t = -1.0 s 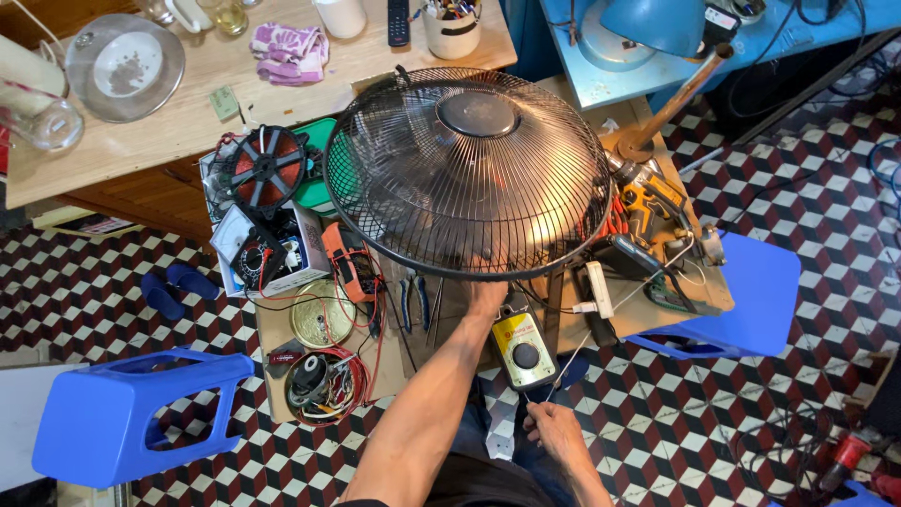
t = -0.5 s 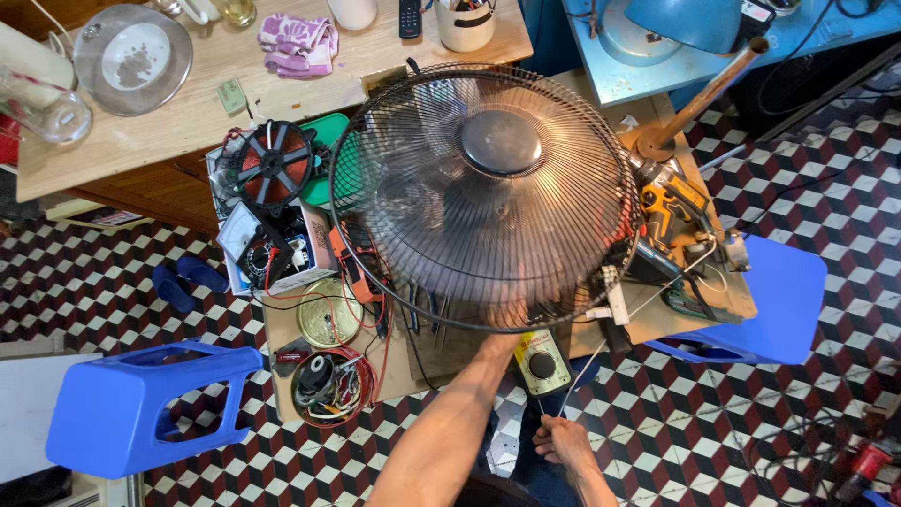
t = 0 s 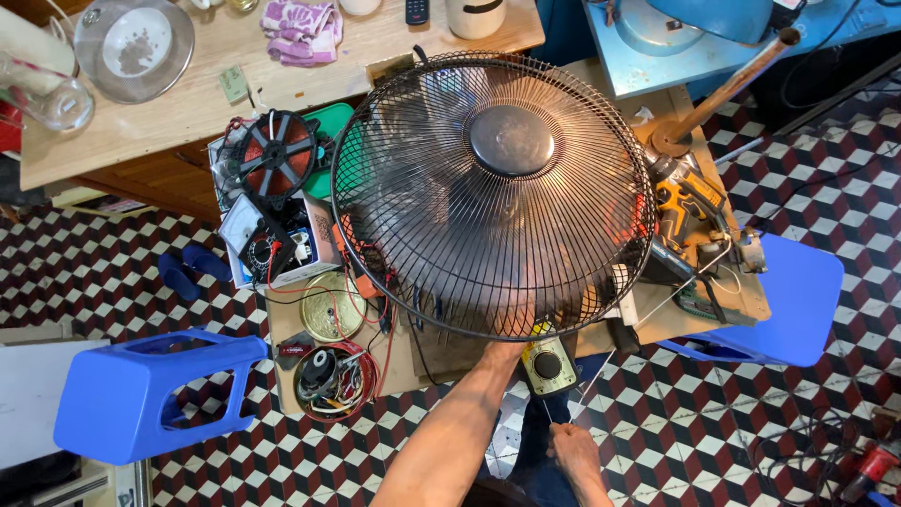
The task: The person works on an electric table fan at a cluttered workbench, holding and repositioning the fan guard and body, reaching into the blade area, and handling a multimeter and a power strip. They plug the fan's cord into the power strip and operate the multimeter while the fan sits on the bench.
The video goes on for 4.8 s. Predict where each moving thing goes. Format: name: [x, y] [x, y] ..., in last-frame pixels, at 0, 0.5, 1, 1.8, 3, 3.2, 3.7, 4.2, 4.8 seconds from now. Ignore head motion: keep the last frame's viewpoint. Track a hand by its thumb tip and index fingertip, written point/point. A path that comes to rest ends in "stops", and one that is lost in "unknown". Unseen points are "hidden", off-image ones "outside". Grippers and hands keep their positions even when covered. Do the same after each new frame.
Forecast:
left hand: [541, 278]/[538, 244] [540, 259]/[542, 229] [550, 261]/[543, 220] [555, 279]/[546, 230] [538, 276]/[533, 253] [537, 274]/[536, 246] [545, 268]/[546, 231] [563, 285]/[539, 235] [524, 284]/[525, 252]
right hand: [549, 414]/[546, 434] [577, 425]/[588, 424] [569, 407]/[570, 430] [558, 406]/[555, 427] [680, 261]/[642, 263] [680, 218]/[627, 228] [671, 187]/[617, 208] [660, 180]/[605, 196] [659, 199]/[612, 210]

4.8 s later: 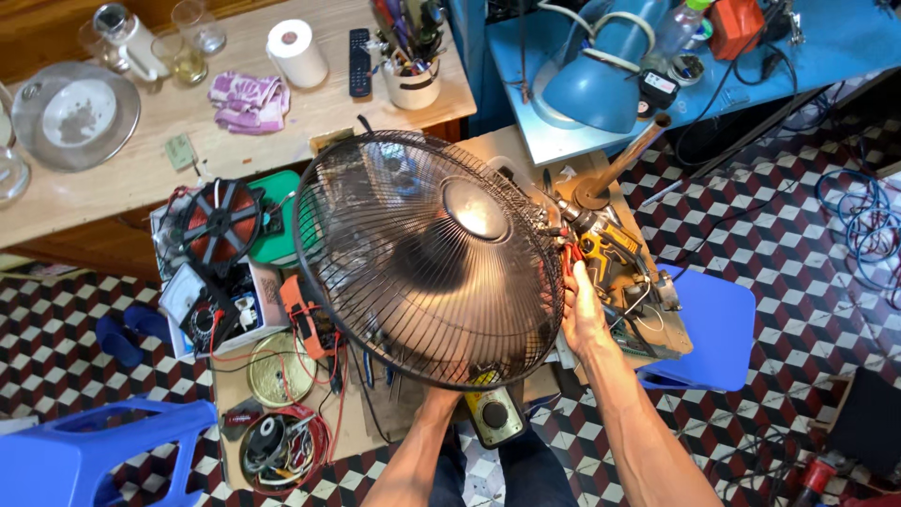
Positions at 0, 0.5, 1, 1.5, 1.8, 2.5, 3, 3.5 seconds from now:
electric fan with black wire guard: [434, 265] [415, 280] [421, 277] [433, 269] [428, 269] [423, 251] [439, 251] [436, 253]
left hand: [469, 333]/[468, 302] [452, 349]/[463, 308] [467, 344]/[472, 306] [468, 338]/[468, 296] [477, 344]/[470, 301] [481, 328]/[477, 287] [505, 329]/[482, 275] [499, 324]/[478, 274]
right hand: [580, 250]/[545, 259] [560, 324]/[546, 336] [490, 453]/[494, 432] [481, 437]/[500, 435] [479, 439]/[490, 428] [488, 432]/[483, 439] [490, 419]/[486, 425] [489, 415]/[485, 422]

